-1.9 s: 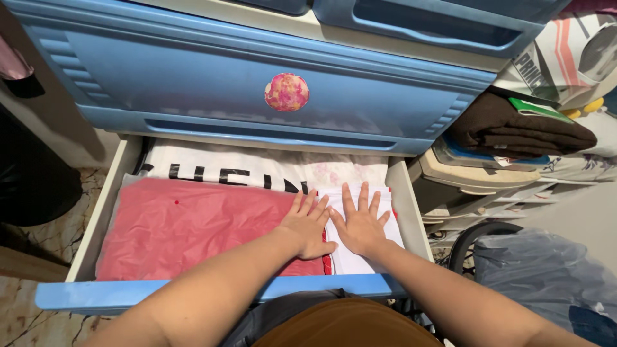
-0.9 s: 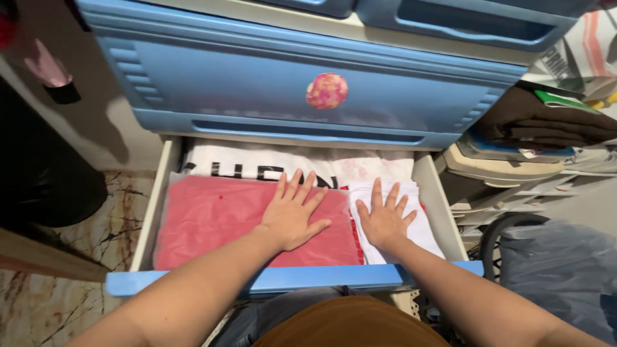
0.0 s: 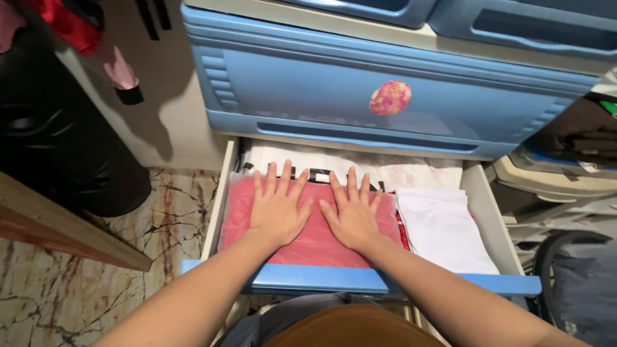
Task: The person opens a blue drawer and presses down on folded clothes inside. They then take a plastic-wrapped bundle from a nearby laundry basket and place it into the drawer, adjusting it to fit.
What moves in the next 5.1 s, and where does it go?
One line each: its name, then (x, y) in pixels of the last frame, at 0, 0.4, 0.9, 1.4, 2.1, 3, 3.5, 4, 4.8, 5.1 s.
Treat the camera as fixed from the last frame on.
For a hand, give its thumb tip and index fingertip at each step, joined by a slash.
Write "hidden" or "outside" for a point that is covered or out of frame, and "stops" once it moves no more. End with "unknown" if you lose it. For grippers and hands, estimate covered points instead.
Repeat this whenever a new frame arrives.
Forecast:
left hand: (311, 202)/(306, 168) (296, 198)/(290, 165) (299, 202)/(290, 168) (298, 209)/(282, 171) (294, 209)/(276, 171) (295, 210)/(276, 172) (313, 230)/(301, 183) (317, 241)/(309, 190) (321, 247)/(305, 185) (323, 226)/(280, 177)
right hand: (321, 205)/(332, 174) (320, 205)/(333, 175) (320, 207)/(332, 174) (320, 213)/(336, 178) (336, 216)/(358, 184) (315, 242)/(318, 197) (314, 240)/(319, 196) (317, 236)/(319, 197) (324, 239)/(320, 200) (341, 242)/(336, 204)

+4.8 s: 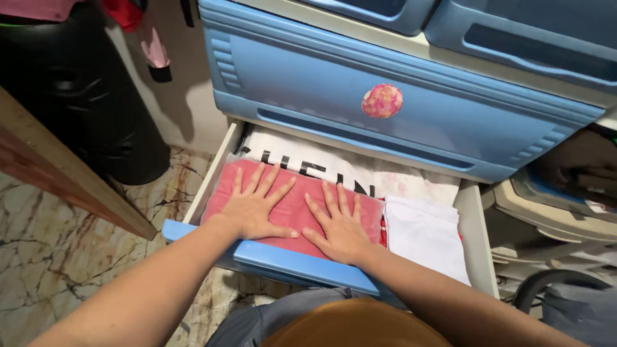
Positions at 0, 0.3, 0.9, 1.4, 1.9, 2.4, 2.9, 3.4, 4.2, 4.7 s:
left hand: (296, 238)/(294, 178) (302, 218)/(271, 166) (265, 252)/(275, 171) (255, 248)/(267, 173) (256, 247)/(266, 172) (288, 206)/(270, 162) (301, 199)/(294, 159) (297, 198)/(290, 159) stops
right hand: (303, 233)/(307, 195) (319, 239)/(322, 202) (307, 245)/(306, 198) (290, 248)/(288, 200) (297, 239)/(297, 197) (327, 227)/(340, 191) (311, 215)/(332, 183) (313, 216)/(332, 184) (314, 215)/(335, 183) (298, 216)/(310, 179)

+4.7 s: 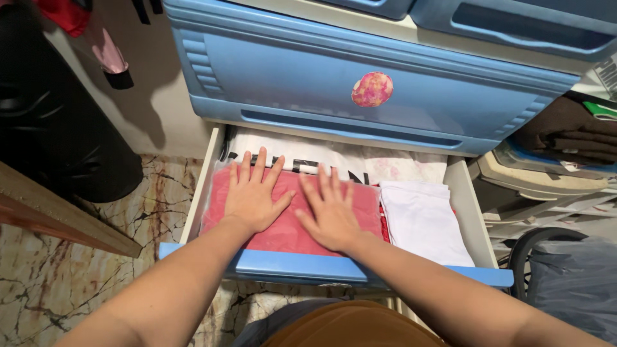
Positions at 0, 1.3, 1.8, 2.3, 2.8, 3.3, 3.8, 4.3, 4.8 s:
left hand: (292, 194)/(281, 157) (300, 228)/(293, 173) (298, 244)/(291, 180) (297, 241)/(290, 181) (298, 221)/(287, 177) (285, 204)/(262, 166) (291, 216)/(261, 170) (283, 216)/(256, 174) (299, 183)/(295, 153)
right hand: (297, 213)/(303, 174) (299, 230)/(299, 184) (297, 246)/(291, 198) (299, 243)/(292, 198) (298, 239)/(291, 199) (326, 229)/(319, 196) (329, 229)/(327, 193) (335, 206)/(357, 175) (295, 187)/(301, 153)

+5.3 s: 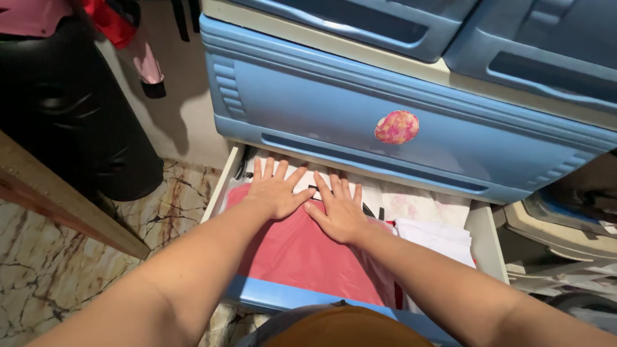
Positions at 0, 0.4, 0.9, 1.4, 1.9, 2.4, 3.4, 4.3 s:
left hand: (313, 193)/(303, 165) (316, 194)/(296, 167) (303, 183)/(284, 164) (294, 196)/(278, 162) (373, 248)/(364, 211) (414, 319)/(423, 250) (444, 310)/(423, 250) (462, 272)/(441, 275)
right hand: (305, 207)/(317, 172) (311, 199)/(326, 175) (337, 194)/(351, 183) (364, 234)/(387, 207) (398, 265)/(393, 261) (444, 314)/(441, 271) (456, 295)/(463, 276) (490, 277)/(486, 286)

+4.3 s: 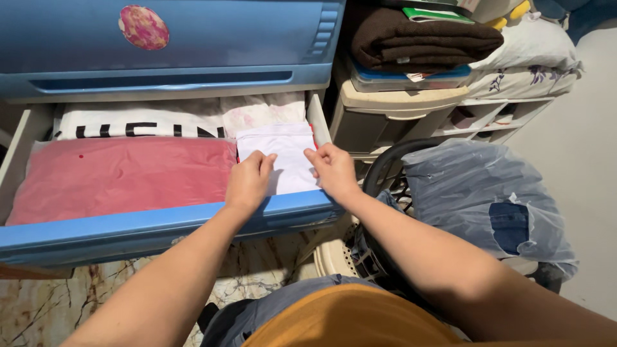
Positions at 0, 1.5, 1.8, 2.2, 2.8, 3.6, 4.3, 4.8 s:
navy garment in frosted plastic bag: (487, 204) (487, 204) (487, 204) (487, 204) (487, 204) (487, 204) (487, 204) (517, 168)
left hand: (274, 155)/(267, 167) (278, 153)/(273, 172) (299, 140)/(300, 158) (365, 148)/(354, 162) (388, 200)/(378, 169) (384, 202)/(377, 172) (385, 201)/(376, 172) (387, 182)/(380, 160)
right hand: (307, 152)/(312, 162) (343, 159)/(338, 159) (402, 167)/(394, 165) (472, 216)/(467, 215) (534, 239)/(519, 251) (536, 231)/(532, 242) (538, 221)/(527, 212) (588, 152)/(576, 142)

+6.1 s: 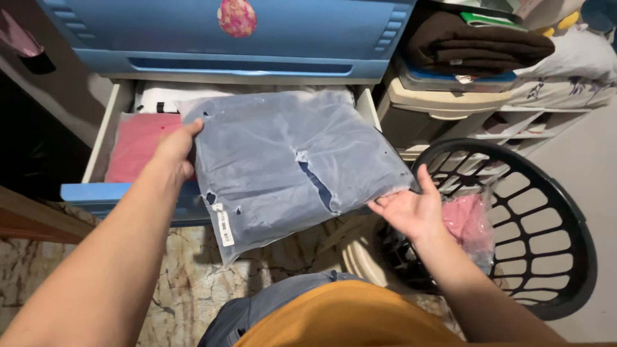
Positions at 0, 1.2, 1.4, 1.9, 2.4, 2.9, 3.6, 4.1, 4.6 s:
navy garment in frosted plastic bag: (292, 166) (268, 173) (263, 169) (269, 174) (272, 176) (291, 173) stops
left hand: (203, 119)/(211, 126) (167, 126)/(166, 136) (160, 120)/(162, 132) (281, 117)/(272, 110) (350, 129)/(336, 120) (364, 115)/(357, 124) stops
right hand: (419, 163)/(379, 168) (390, 194)/(387, 195) (382, 222)/(381, 223) (378, 208)/(376, 212) (379, 172)/(377, 173) (405, 192)/(401, 195) (414, 179)/(410, 173) (409, 181)/(404, 178) (397, 208)/(399, 203)

